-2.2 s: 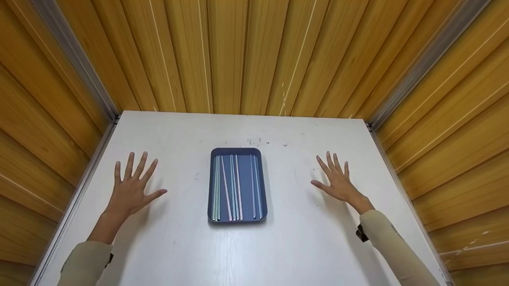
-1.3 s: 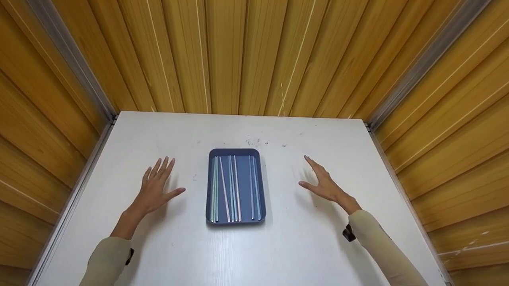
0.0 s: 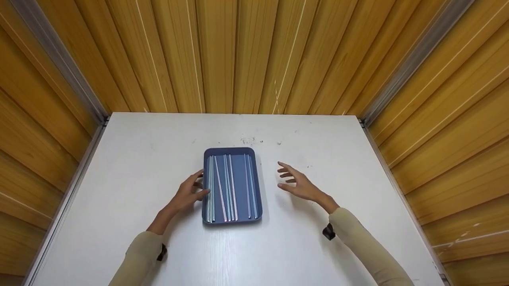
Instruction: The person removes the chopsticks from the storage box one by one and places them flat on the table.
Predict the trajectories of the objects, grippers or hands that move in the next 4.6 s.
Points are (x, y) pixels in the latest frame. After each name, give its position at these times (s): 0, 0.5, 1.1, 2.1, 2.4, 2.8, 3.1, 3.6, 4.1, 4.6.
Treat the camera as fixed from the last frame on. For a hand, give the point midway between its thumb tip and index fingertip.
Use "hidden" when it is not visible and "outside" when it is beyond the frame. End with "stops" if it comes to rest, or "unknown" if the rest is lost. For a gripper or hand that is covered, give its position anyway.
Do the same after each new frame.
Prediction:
light blue chopstick: (253, 186) (253, 186) (253, 186) (238, 187) (237, 187) (236, 187) (236, 187) (238, 187) (241, 182) (255, 179)
lavender chopstick: (247, 186) (247, 186) (247, 186) (236, 187) stops
right hand: (282, 176) (255, 175) (239, 181) (241, 186) (240, 186) (239, 187) (240, 187) (241, 185) (244, 181) (257, 173)

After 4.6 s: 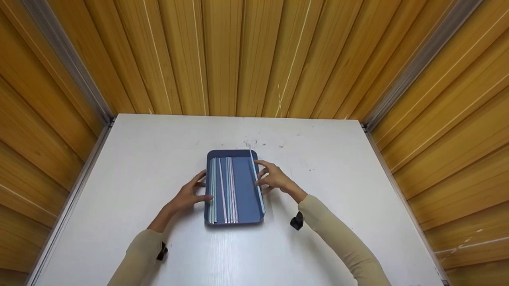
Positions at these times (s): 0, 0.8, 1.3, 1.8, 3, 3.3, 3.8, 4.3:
light blue chopstick: (257, 181) (268, 181) (267, 186) stops
right hand: (259, 175) (272, 178) (270, 182) (269, 183) (245, 181) (240, 183) stops

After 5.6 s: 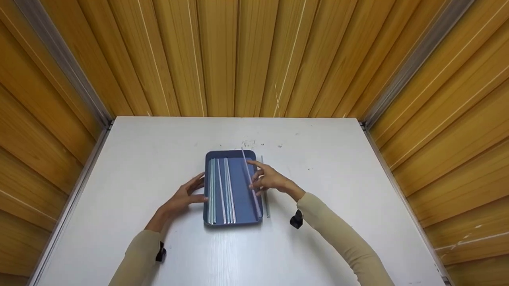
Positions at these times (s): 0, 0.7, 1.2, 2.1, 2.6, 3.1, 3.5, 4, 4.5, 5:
lavender chopstick: (251, 181) (268, 182) (276, 186) (272, 187) stops
right hand: (253, 177) (272, 177) (279, 182) (276, 182) (268, 174) (246, 177) (236, 185) stops

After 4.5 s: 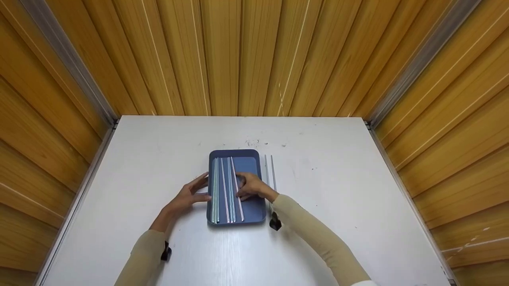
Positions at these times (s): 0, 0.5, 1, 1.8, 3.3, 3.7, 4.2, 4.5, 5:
pink chopstick: (237, 188) (236, 189) (238, 185) (274, 179) (284, 186) stops
right hand: (240, 187) (239, 186) (242, 182) (280, 176) (287, 184) (288, 183) (273, 171) (253, 176) (238, 188)

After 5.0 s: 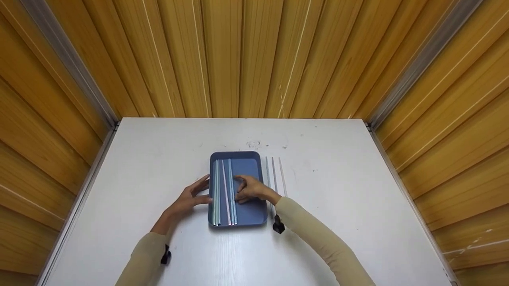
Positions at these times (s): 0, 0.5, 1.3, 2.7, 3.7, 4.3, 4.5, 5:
light blue chopstick: (233, 191) (227, 191) (228, 190) (253, 180) (292, 182) (293, 187) stops
right hand: (239, 190) (232, 190) (231, 190) (257, 177) (297, 181) (297, 186) stops

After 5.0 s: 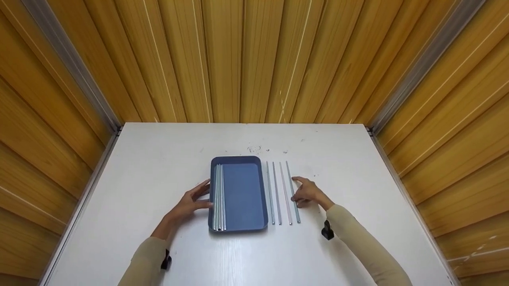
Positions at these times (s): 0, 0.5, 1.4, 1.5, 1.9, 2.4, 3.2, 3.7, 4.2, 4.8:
light blue chopstick: (224, 197) (224, 197) (224, 197) (224, 197) (224, 197) (224, 197) (228, 196) (230, 196) (235, 195) (246, 189)
right hand: (297, 192) (300, 189) (256, 176) (250, 178) (234, 186) (228, 192) (230, 195) (234, 197) (239, 193) (249, 185)

